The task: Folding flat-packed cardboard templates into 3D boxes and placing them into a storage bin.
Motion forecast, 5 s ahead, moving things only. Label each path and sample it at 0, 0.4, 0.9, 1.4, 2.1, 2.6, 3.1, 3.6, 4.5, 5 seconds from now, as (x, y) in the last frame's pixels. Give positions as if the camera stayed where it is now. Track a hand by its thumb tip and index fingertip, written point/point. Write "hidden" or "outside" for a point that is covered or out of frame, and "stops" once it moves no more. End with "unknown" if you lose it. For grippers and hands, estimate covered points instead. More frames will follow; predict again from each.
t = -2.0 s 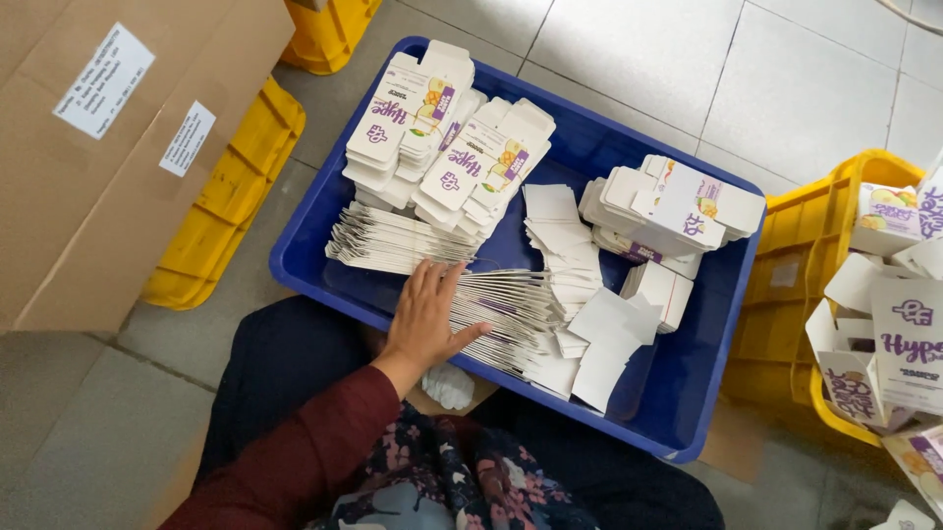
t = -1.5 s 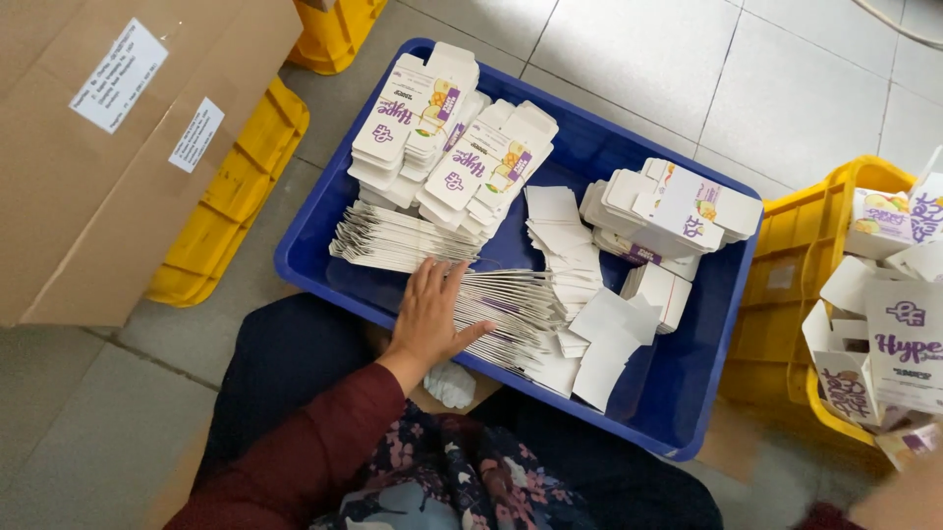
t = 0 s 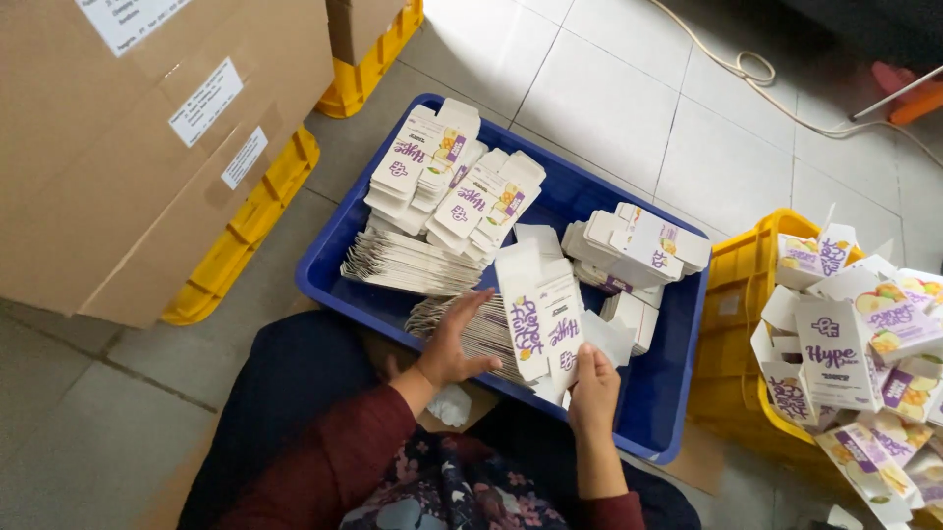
white and purple Hype carton: (542, 317) (506, 340) (525, 383) (563, 385) (557, 422) (548, 441) (545, 433) (542, 434) (543, 447) (545, 445)
left hand: (506, 370)/(493, 294) (487, 359)/(534, 321) (500, 371)/(539, 382) (560, 414)/(554, 333) (545, 425)/(561, 382) (543, 440)/(572, 398) (544, 431)/(560, 349) (545, 425)/(562, 351) (552, 437)/(591, 389) (547, 427)/(585, 372)
right hand: (588, 346)/(576, 342) (535, 387)/(520, 384) (557, 410)/(557, 379) (576, 403)/(609, 360) (610, 421)/(613, 399) (604, 439)/(604, 389) (598, 436)/(587, 400) (595, 416)/(581, 390) (595, 419)/(589, 402) (572, 437)/(583, 397)

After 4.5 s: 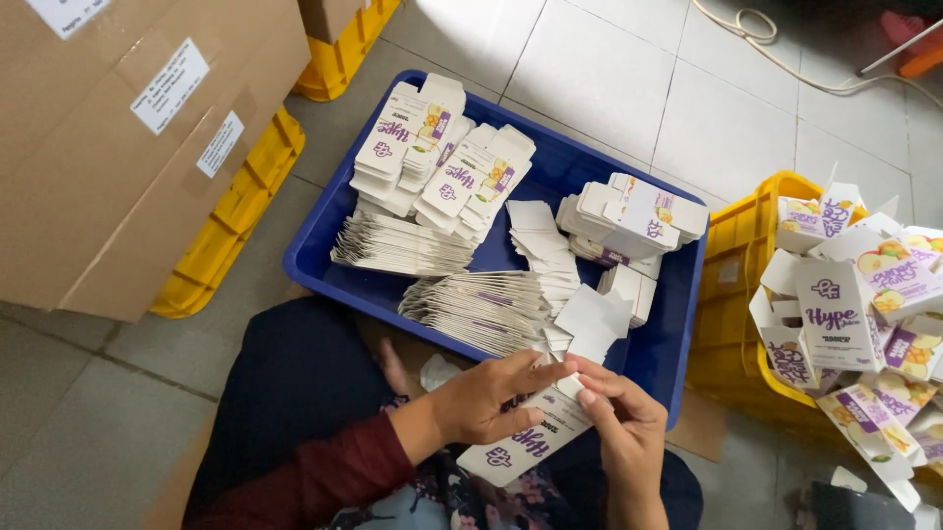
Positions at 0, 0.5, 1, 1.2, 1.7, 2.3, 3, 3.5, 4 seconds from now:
white and purple Hype carton: (530, 427) (533, 426) (535, 424) (532, 427) (529, 407) (547, 392) (548, 406) (548, 408) (552, 424)
left hand: (539, 417)/(577, 367) (533, 407)/(569, 350) (531, 401)/(562, 357) (532, 401)/(562, 358) (544, 387)/(551, 318) (546, 423)/(566, 332) (545, 437)/(575, 350) (545, 440)/(575, 355) (542, 454)/(590, 368)
right hand: (584, 397)/(577, 380) (562, 416)/(571, 376) (566, 403)/(588, 380) (566, 395)/(585, 387) (556, 398)/(587, 358) (580, 403)/(572, 380) (573, 426)/(596, 350) (559, 436)/(581, 348) (563, 415)/(554, 365)

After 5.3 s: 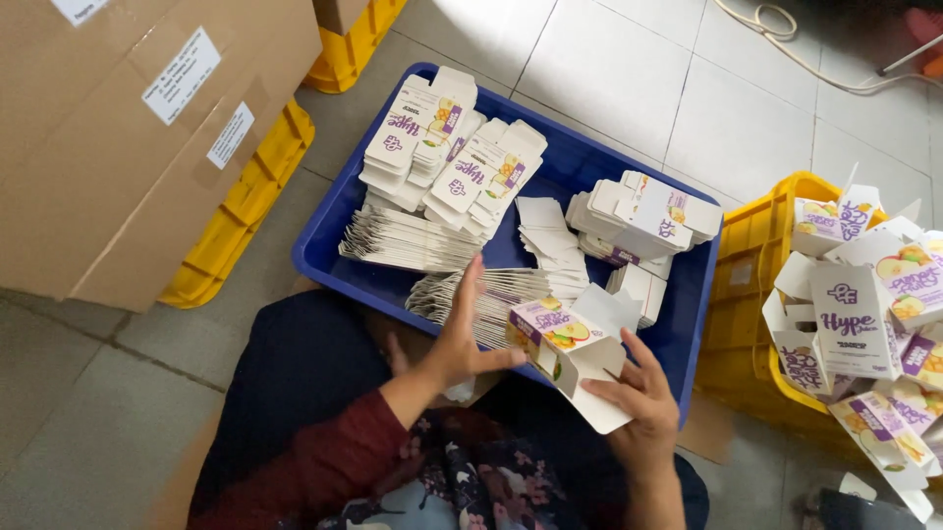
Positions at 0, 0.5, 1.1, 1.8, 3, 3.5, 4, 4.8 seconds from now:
white and purple Hype carton: (567, 353) (524, 295) (516, 308) (519, 304) (524, 343) stops
plain white cardboard insert: (604, 308) (604, 308) (588, 313) (662, 318) (565, 355) (560, 353) (557, 352) (544, 348)
left hand: (520, 362)/(493, 268) (527, 340)/(503, 258) (508, 321)/(483, 264) (504, 320)/(484, 263) (496, 365)/(504, 308) (495, 365)/(503, 316) stops
right hand: (574, 397)/(579, 383) (616, 317)/(646, 286) (567, 343)/(606, 289) (669, 325)/(668, 298) (570, 381)/(575, 350) (560, 377)/(559, 345) (552, 380)/(546, 343) (543, 366)/(537, 340)

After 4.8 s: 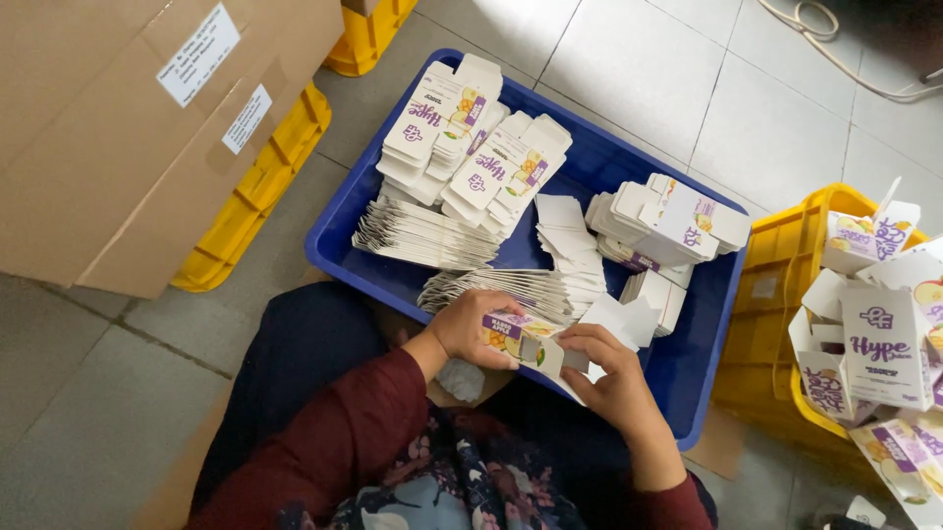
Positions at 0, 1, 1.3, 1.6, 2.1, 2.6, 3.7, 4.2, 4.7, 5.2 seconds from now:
white and purple Hype carton: (536, 344) (536, 345) (536, 343) (534, 345) (534, 344) (529, 343) (529, 343) (529, 327) (529, 348) (536, 344)
left hand: (512, 371)/(521, 316) (513, 368)/(520, 313) (513, 369)/(521, 314) (514, 368)/(520, 312) (514, 370)/(520, 314) (513, 369)/(517, 314) (511, 365)/(521, 316) (510, 326)/(517, 291) (510, 307)/(547, 318) (518, 311)/(533, 344)
right hand: (560, 370)/(556, 343) (570, 345)/(570, 334) (569, 349)/(559, 339) (564, 350)/(569, 341) (559, 345)/(557, 341) (559, 345)/(557, 341) (565, 345)/(562, 343) (541, 354)/(567, 338) (530, 375)/(554, 348) (559, 359)/(565, 339)

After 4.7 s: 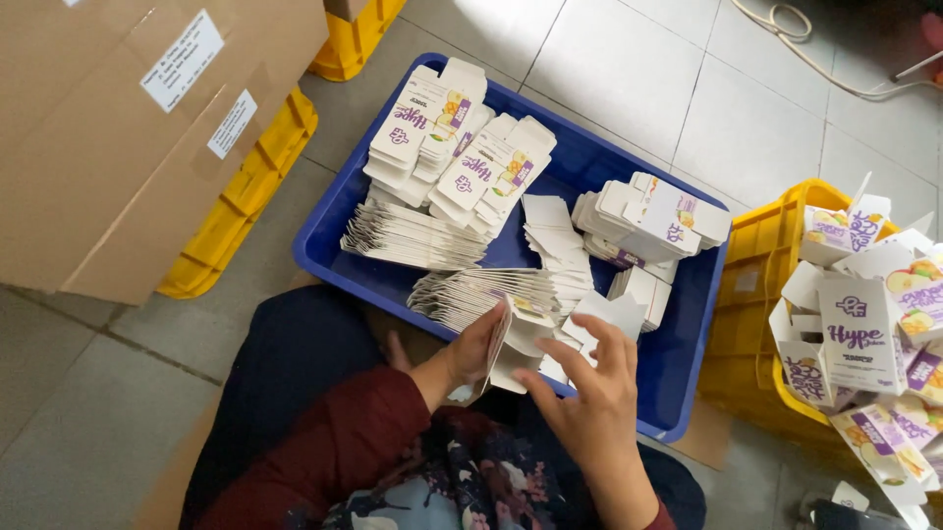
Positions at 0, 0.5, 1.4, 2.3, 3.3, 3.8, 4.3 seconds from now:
left hand: (499, 306)/(536, 316) (507, 310)/(522, 342) (494, 311)/(522, 313) (478, 322)/(504, 311) (483, 342)/(507, 307) (488, 316)/(514, 310) (494, 332)/(515, 316)
right hand: (520, 372)/(543, 344) (548, 356)/(554, 336) (551, 366)/(557, 345) (538, 370)/(544, 353) (551, 346)/(553, 341) (551, 378)/(545, 345) (550, 370)/(557, 366)

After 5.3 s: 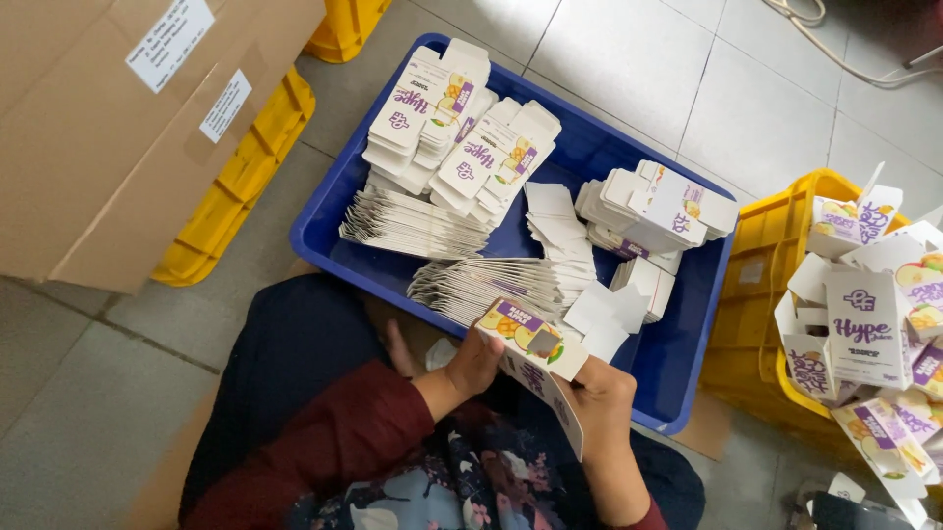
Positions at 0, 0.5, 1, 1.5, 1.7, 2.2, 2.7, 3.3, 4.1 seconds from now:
white and purple Hype carton: (533, 358) (543, 362) (549, 368) (545, 384) (537, 373) (533, 361) (514, 364) (519, 368) (517, 372)
left hand: (502, 340)/(525, 307) (502, 336)/(526, 329) (514, 345)/(539, 328) (514, 331)/(527, 358) (506, 322)/(527, 369) (504, 314)/(537, 365) (491, 313)/(530, 335) (495, 323)/(525, 332) (497, 326)/(526, 337)
right hand: (554, 373)/(556, 357) (562, 393)/(562, 382) (567, 385)/(573, 380) (569, 400)/(568, 385) (561, 371)/(562, 373) (556, 370)/(587, 351) (523, 379)/(536, 356) (536, 380)/(536, 367) (517, 379)/(519, 358)

